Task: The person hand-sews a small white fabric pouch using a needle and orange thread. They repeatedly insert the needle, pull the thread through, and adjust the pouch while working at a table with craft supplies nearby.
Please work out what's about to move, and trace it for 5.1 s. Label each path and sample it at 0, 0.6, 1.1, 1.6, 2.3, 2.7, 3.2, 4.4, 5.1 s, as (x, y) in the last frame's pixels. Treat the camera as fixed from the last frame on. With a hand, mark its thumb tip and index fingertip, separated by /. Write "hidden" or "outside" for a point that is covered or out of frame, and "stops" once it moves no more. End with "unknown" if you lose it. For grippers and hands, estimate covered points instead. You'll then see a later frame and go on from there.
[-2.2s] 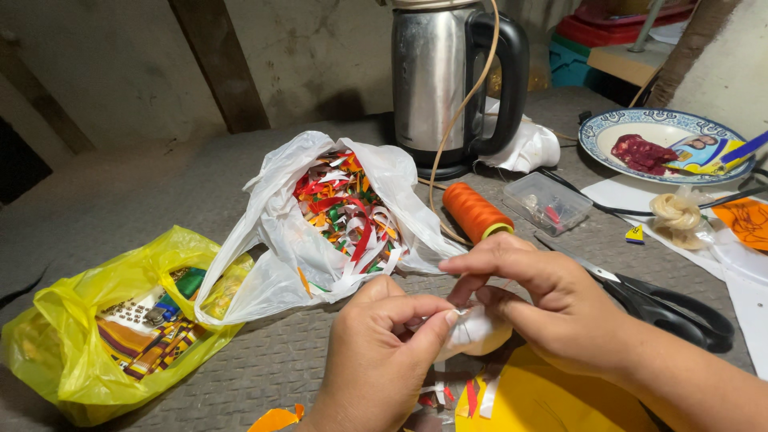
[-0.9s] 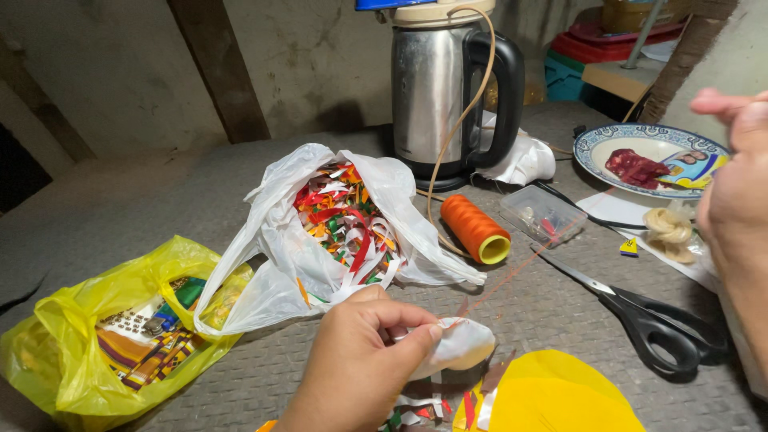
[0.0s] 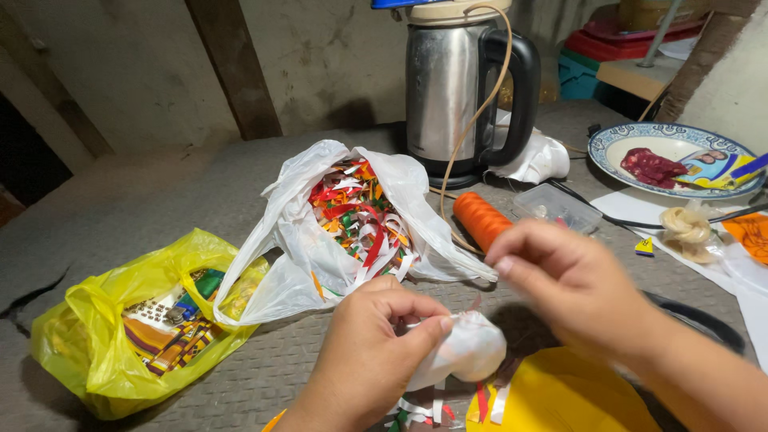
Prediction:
small white fabric pouch: (461, 349) (474, 350) (475, 350) (475, 350) (477, 352) (479, 354) (479, 355) (453, 419) (458, 351)
sewing needle with orange thread: (494, 269) (473, 317) (471, 318) (471, 318) (471, 321) (473, 326) (472, 328) (675, 128) (517, 250)
left hand: (446, 328)/(444, 324) (458, 336)/(454, 328) (458, 337)/(455, 329) (457, 337)/(454, 329) (460, 339)/(456, 331) (462, 344)/(460, 334) (461, 342)/(459, 333) (463, 408)/(463, 402) (449, 331)/(448, 332)
right hand: (515, 264)/(508, 257) (496, 305)/(483, 302) (492, 305)/(483, 302) (491, 304)/(485, 305) (488, 309)/(484, 310) (496, 313)/(483, 316) (487, 322)/(465, 309) (691, 120)/(706, 117) (532, 255)/(526, 250)

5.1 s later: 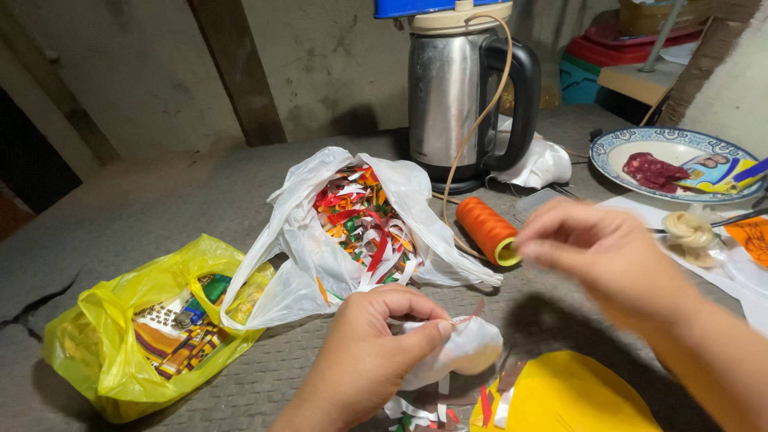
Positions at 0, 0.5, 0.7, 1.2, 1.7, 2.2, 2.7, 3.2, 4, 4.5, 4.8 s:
small white fabric pouch: (457, 349) (457, 349) (460, 347) (462, 333) (478, 355) (479, 355) (479, 358) (483, 361) (467, 376) (475, 398) (463, 412)
sewing needle with orange thread: (516, 248) (464, 314) (468, 313) (466, 298) (472, 311) (471, 314) (471, 318) (475, 324) (469, 324) (495, 264) (598, 158)
left hand: (449, 329)/(448, 331) (455, 329)/(453, 321) (451, 328)/(448, 311) (447, 316)/(446, 312) (460, 330)/(458, 328) (461, 331)/(460, 331) (463, 332)/(458, 329) (465, 331)/(461, 331) (453, 330)/(456, 329) (470, 365)/(465, 365) (464, 413)/(462, 404)
right hand: (531, 253)/(525, 249) (478, 323)/(477, 314) (478, 321)/(478, 317) (501, 300)/(472, 288) (502, 303)/(478, 300) (502, 308)/(479, 304) (495, 312)/(478, 310) (497, 323)/(480, 320) (493, 337)/(471, 301) (528, 237)/(520, 241) (615, 152)/(620, 150)

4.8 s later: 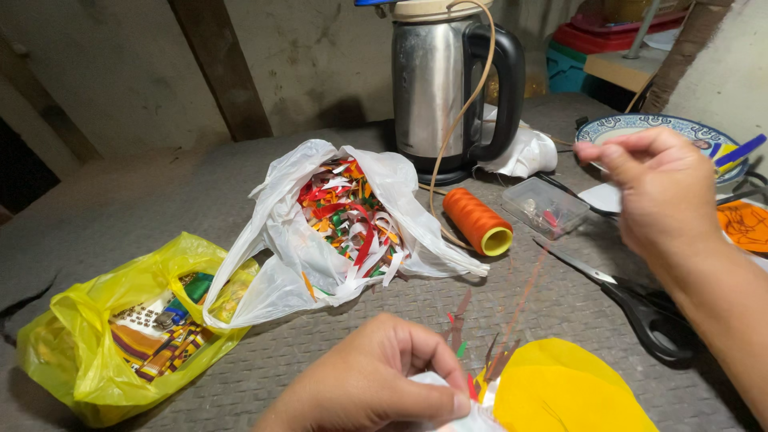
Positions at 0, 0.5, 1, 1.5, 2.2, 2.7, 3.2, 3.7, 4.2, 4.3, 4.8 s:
small white fabric pouch: (456, 412) (431, 409) (463, 365) (456, 356) (462, 352) (465, 359) (464, 362) (469, 369) (463, 369) (460, 370) (453, 382)
sewing needle with orange thread: (588, 151) (650, 134) (463, 318) (463, 312) (471, 296) (461, 313) (459, 315) (463, 324) (456, 322) (456, 324) (451, 350)
left hand: (458, 413)/(455, 403) outside/(454, 426) (451, 331)/(450, 333) (446, 328)/(444, 302) (443, 319)/(448, 317) (448, 325)/(451, 323) (447, 327)/(450, 324) (452, 329)/(455, 329) (447, 327)/(450, 329) (446, 326)/(449, 328) (442, 332)/(446, 335)
right hand: (605, 145)/(610, 143) (648, 133)/(655, 131) (477, 316)/(463, 311) (474, 318)/(475, 316) (486, 301)/(469, 293) (491, 310)/(471, 307) (487, 312)/(473, 314) (487, 320)/(475, 323) (486, 320)/(460, 316) (490, 315)/(451, 290) (466, 349)/(461, 343)

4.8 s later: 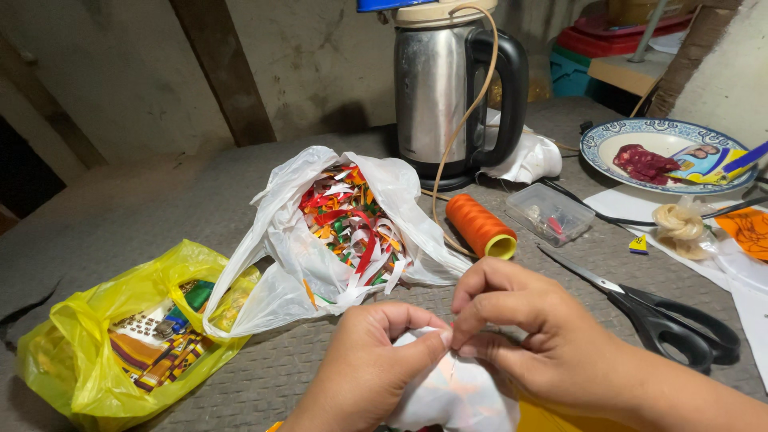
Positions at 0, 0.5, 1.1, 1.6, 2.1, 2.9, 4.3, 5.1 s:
small white fabric pouch: (456, 389) (457, 399) (446, 412) (452, 415) (466, 359) (460, 359) (472, 371) (474, 378)
sewing needle with orange thread: (455, 356) (463, 378) (576, 169) (676, 142) (489, 313) (470, 322) (467, 318) (466, 326)
left hand: (446, 338)/(449, 341) (451, 349)/(451, 349) outside/(468, 426) outside (455, 328)/(456, 327) (447, 324)/(449, 317) (455, 332)/(456, 333) (457, 334)/(458, 338)
right hand: (470, 356)/(465, 350) (474, 379)/(473, 376) (599, 160)/(594, 160) (690, 127)/(686, 122) (507, 316)/(501, 317) (489, 335)/(487, 331) (496, 309)/(487, 313) (514, 323)/(486, 325)

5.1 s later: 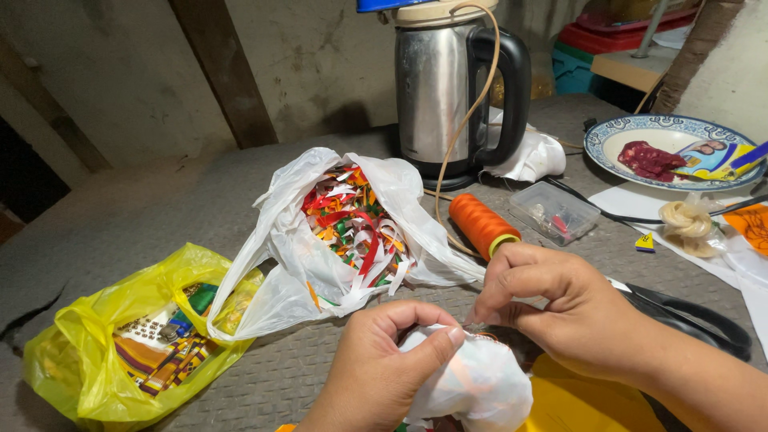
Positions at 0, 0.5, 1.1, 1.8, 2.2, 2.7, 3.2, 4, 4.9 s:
small white fabric pouch: (474, 378) (476, 379) (464, 383) (472, 406) (453, 412) (453, 412) (453, 417) (450, 417) (440, 413)
sewing needle with orange thread: (466, 326) (467, 335) (460, 344) (551, 191) (711, 127) (683, 140) hidden hidden hidden
left hand: (456, 334)/(458, 338) (461, 338)/(461, 340) (449, 333)/(452, 336) (476, 387)/(474, 387) outside/(481, 429) outside/(482, 429) (464, 403)/(467, 395) (462, 404)/(464, 396) (456, 391)/(455, 386)
right hand: (514, 322)/(486, 325) (494, 335)/(478, 336) (487, 340)/(464, 318) (580, 172)/(569, 180) (741, 125)/(731, 115) (709, 121)/(701, 117) (568, 430)/(542, 406) (520, 297)/(478, 247) (587, 317)/(587, 332)

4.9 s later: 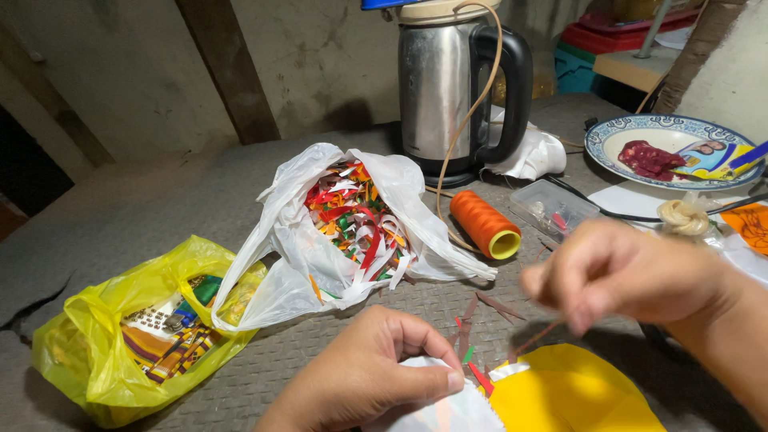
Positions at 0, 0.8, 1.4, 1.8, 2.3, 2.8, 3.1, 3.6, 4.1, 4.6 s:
small white fabric pouch: (442, 406) (260, 285) (444, 329) (471, 342) (479, 351) (482, 352) (482, 354) (494, 366) (483, 354) (463, 351)
sewing needle with orange thread: hidden (724, 130) (598, 155) (475, 285) (475, 311) (473, 318) (474, 320) (481, 330) (471, 316) (461, 320)
left hand: (458, 384)/(456, 380) (219, 238)/(253, 236) (430, 302)/(432, 298) (456, 320)/(455, 315) (462, 330)/(458, 324) (462, 334)/(459, 327) (464, 337)/(460, 328) (469, 343)/(467, 335) (462, 328)/(460, 325) (454, 319)/(457, 315)
right hand: (590, 313)/(590, 328) (746, 113)/(751, 131) (620, 160)/(612, 160) (504, 297)/(484, 287) (506, 298)/(486, 297) (513, 305)/(485, 307) (515, 308)/(483, 311) (514, 320)/(491, 325) (503, 319)/(468, 303) (490, 331)/(473, 310)

